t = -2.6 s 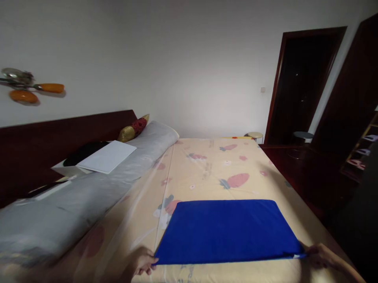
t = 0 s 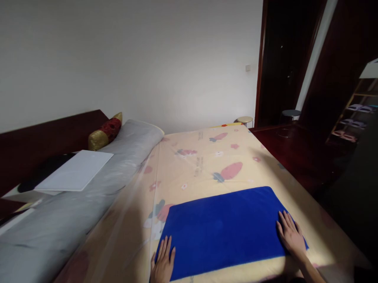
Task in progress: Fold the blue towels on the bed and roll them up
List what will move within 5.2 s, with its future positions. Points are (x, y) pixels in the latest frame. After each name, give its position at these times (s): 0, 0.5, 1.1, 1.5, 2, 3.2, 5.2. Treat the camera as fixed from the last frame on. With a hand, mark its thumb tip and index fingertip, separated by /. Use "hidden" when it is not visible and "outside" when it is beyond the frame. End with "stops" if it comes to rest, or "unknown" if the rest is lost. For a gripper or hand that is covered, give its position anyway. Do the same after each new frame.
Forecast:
blue towel: (225, 227) (225, 227) (225, 227) (225, 227) (225, 227) (225, 227) (223, 215)
left hand: (174, 249)/(173, 236) (171, 252)/(171, 238) (171, 252)/(171, 238) (170, 253)/(170, 239) (186, 237)/(183, 222) (177, 212)/(173, 204) (217, 197)/(219, 195)
right hand: (278, 225)/(280, 212) (239, 226)/(240, 213) (216, 222)/(216, 210) (264, 201)/(266, 191) stops

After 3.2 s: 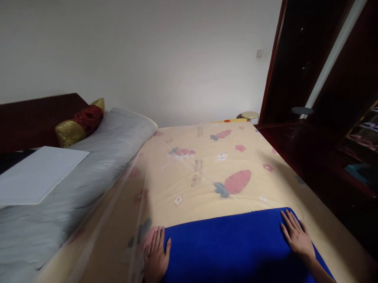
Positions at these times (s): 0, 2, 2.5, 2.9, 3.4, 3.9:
blue towel: (236, 255) (228, 244) (227, 244) (236, 278) outside outside
left hand: (167, 240)/(162, 227) (222, 219)/(224, 216) (222, 219)/(224, 216) (201, 222)/(200, 222) outside outside

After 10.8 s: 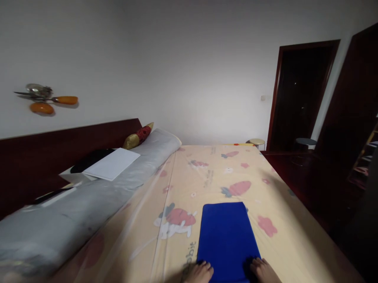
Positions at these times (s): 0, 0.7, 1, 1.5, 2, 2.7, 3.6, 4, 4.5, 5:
left hand: outside/(215, 279) (199, 277)/(201, 273) (197, 279)/(199, 274) (194, 276)/(198, 271) (197, 276)/(204, 272) outside/(232, 273) outside/(228, 273) (201, 281)/(211, 262) outside/(220, 277) outside/(204, 276)
right hand: (253, 281)/(250, 276) (261, 273)/(261, 274) unknown

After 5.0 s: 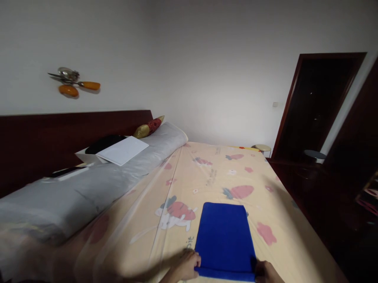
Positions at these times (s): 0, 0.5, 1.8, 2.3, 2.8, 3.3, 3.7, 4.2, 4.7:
left hand: (196, 277)/(199, 271) (197, 270)/(195, 266) (192, 265)/(201, 262) (190, 268)/(196, 267) (190, 281)/(193, 271) outside/(220, 277) (208, 281)/(213, 275) (204, 273)/(215, 266) outside/(219, 267)
right hand: (258, 280)/(256, 279) (259, 275)/(257, 273) (257, 271)/(251, 268) (260, 276)/(255, 273) (263, 281)/(255, 272) outside/(240, 278) (248, 282)/(243, 278) (245, 280)/(233, 267) (244, 282)/(236, 265)

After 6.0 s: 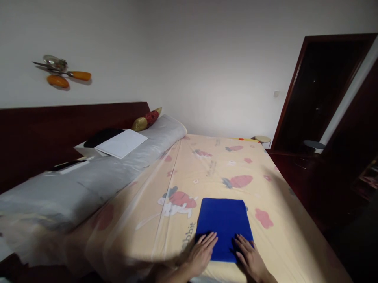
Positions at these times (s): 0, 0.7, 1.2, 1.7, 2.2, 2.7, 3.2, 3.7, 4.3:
left hand: (210, 252)/(220, 238) (205, 244)/(207, 229) (213, 271)/(220, 256) (200, 257)/(210, 245) (196, 252)/(203, 247) (209, 255)/(219, 245) (208, 247)/(211, 232) (217, 259)/(223, 242) (213, 263)/(219, 249)
right hand: (238, 254)/(233, 240) (246, 247)/(244, 235) (238, 267)/(231, 261) (244, 256)/(238, 254) (253, 260)/(244, 253) (243, 259)/(233, 247) (239, 252)/(240, 237) (237, 256)/(235, 242) (241, 266)/(234, 256)

